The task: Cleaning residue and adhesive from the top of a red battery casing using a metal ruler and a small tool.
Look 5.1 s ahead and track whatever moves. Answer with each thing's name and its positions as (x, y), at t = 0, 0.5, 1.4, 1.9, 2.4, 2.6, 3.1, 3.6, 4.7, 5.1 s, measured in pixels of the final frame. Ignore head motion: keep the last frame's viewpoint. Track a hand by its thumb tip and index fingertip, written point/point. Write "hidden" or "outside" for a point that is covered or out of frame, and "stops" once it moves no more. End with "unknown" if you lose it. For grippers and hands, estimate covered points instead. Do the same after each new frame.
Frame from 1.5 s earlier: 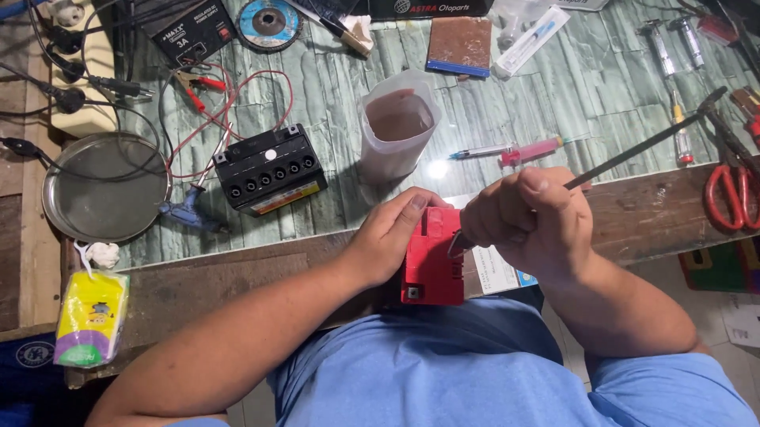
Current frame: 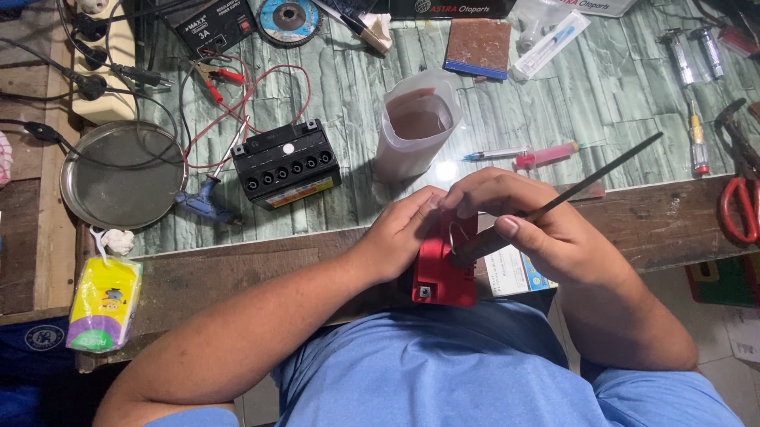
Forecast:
wooden-handled screwdriver: (540, 212) (555, 223) (551, 219) (535, 205) (542, 191) (593, 220) (536, 244) (591, 266) (640, 177) (650, 116)
left hand: (439, 196)/(462, 209) (441, 198)/(461, 207) (451, 246)/(460, 206) (447, 216)/(459, 202) (440, 200)/(461, 207) (441, 200)/(461, 209) (442, 201)/(457, 213) (441, 201)/(456, 214) (443, 203)/(457, 214) (464, 257)/(458, 199)
right hand: (497, 224)/(455, 223) (489, 256)/(476, 261) (479, 242)/(462, 243) (460, 228)/(456, 225) (506, 184)/(501, 230) (534, 201)/(529, 255) (496, 239)/(504, 270) (566, 251)/(554, 284) (598, 175)/(586, 223) (628, 147)/(636, 128)

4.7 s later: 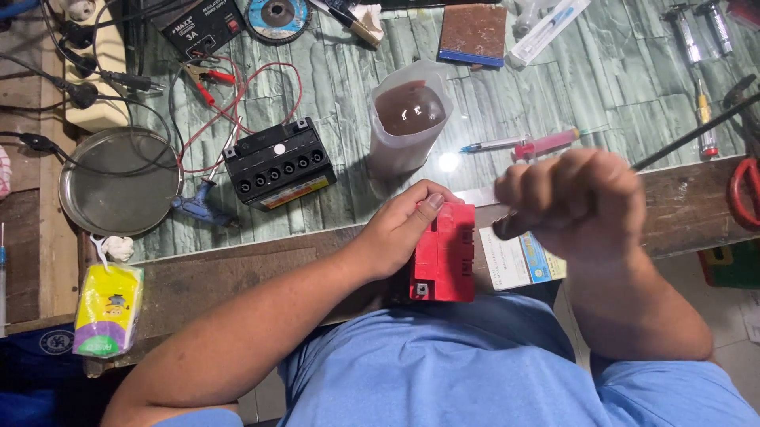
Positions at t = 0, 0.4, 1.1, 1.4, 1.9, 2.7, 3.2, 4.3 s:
wooden-handled screwdriver: (635, 167) (653, 99) (623, 113) (634, 114) stops
metal ruler: (481, 197) (481, 197) (481, 197) (481, 197) (481, 197) (481, 197) (556, 191) (539, 199)
left hand: (439, 198)/(454, 208) (462, 252)/(455, 193) (448, 236)/(459, 193) (453, 240)/(461, 202) (452, 237)/(455, 205) (452, 230)/(455, 204) (453, 228)/(454, 203) (449, 220)/(454, 208)
right hand: (592, 167)/(583, 216) (631, 132)/(639, 112) (630, 133)/(627, 109) (541, 198)/(527, 176) (508, 210)/(507, 184) (518, 215)/(520, 197) (518, 215)/(525, 198) (528, 213)/(535, 201)

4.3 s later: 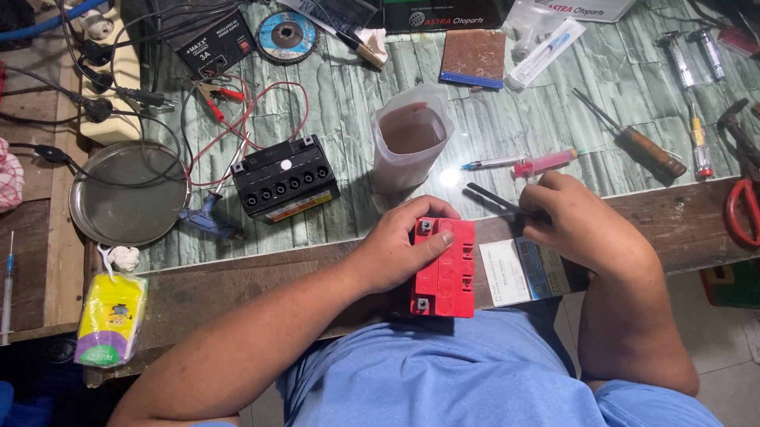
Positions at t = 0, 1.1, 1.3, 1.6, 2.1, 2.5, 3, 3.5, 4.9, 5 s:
metal ruler: (534, 217) (567, 240) (570, 240) (568, 239) (562, 239) (642, 176) (572, 210) (561, 233) (560, 265) (553, 269)
left hand: (449, 235)/(453, 223) (438, 214)/(454, 220) (439, 216)/(455, 223) (439, 214)/(455, 223) (438, 216)/(455, 223) (440, 223)/(453, 223) (441, 221)/(453, 224) (454, 242)/(454, 226) (432, 232)/(441, 223) (433, 233)/(441, 224)
right hand: (527, 229)/(533, 217) (533, 263)/(502, 239) (533, 265)/(502, 240) (533, 265)/(503, 240) (522, 259)/(494, 233) (646, 197)/(643, 161) (625, 188)/(614, 199) (611, 223)/(610, 224) (487, 261)/(482, 246) (489, 260)/(484, 248)

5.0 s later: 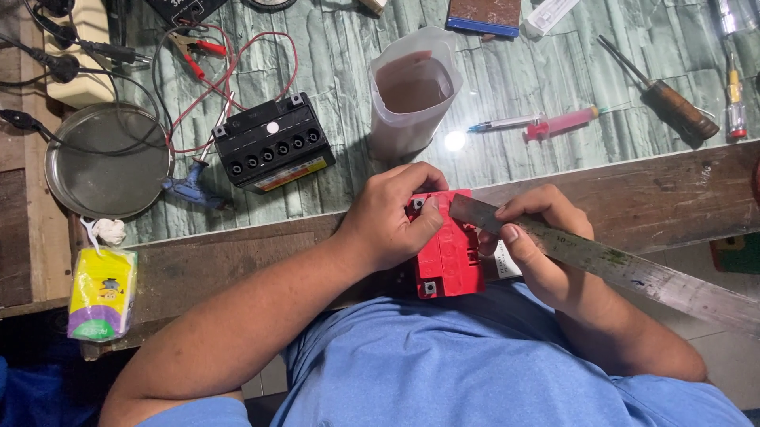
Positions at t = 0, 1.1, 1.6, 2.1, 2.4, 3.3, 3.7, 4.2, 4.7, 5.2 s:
metal ruler: (600, 262) (603, 264) (603, 265) (601, 264) (602, 258) (600, 259) (575, 250) (573, 247) (602, 285) (603, 283)
left hand: (435, 201)/(445, 191) (440, 200)/(467, 178) (438, 183)/(473, 188) stops
right hand: (496, 231)/(492, 218) (506, 222)/(474, 195) (508, 221)/(469, 199) (509, 226)/(471, 204) (512, 227)/(475, 207) (506, 229)/(479, 205) (506, 227)/(480, 208) (510, 227)/(485, 208) (517, 251)/(498, 243) (512, 251)/(491, 257)

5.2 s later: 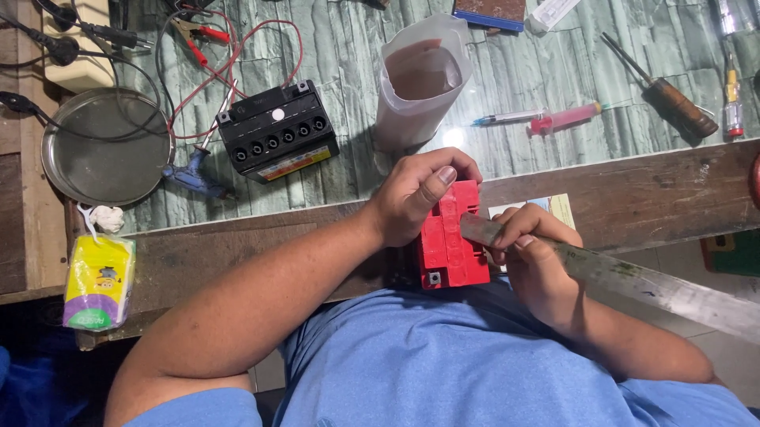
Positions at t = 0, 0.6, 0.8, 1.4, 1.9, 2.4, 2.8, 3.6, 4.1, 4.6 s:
metal ruler: (606, 274) (606, 287) (609, 309) (608, 299) (592, 269) (608, 302) (609, 303) (608, 320) (585, 337) (614, 310)
right hand: (516, 243)/(495, 249) (519, 253)/(500, 258) (523, 268)/(503, 270) (523, 262)/(507, 275) (520, 255)/(514, 268) (534, 278)/(524, 290) (536, 285)/(521, 289) (528, 288)/(511, 297) (513, 285)/(508, 302) (541, 276)/(527, 286)

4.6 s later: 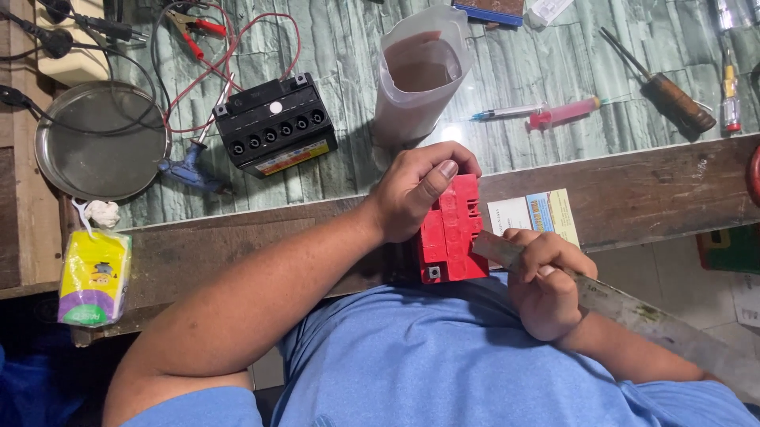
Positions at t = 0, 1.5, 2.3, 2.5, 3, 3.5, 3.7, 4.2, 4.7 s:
metal ruler: (612, 304) (605, 322) (604, 297) (605, 289) (608, 306) (592, 233) (591, 236) (656, 204) (672, 234)
left hand: (449, 166)/(474, 172) (449, 167)/(473, 172) (450, 167)/(471, 176) (449, 168)/(474, 172) (447, 167)/(473, 173) (444, 161)/(472, 172) (445, 160)/(474, 172) (446, 163)/(470, 180) (442, 183)/(473, 178)
right hand: (539, 271)/(525, 281) (530, 288)/(515, 292) (526, 269)/(520, 285) (528, 266)/(521, 282) (527, 278)/(517, 289) (521, 244)/(517, 257) (520, 245)/(516, 256) (591, 196)/(588, 172) (627, 239)/(621, 179)

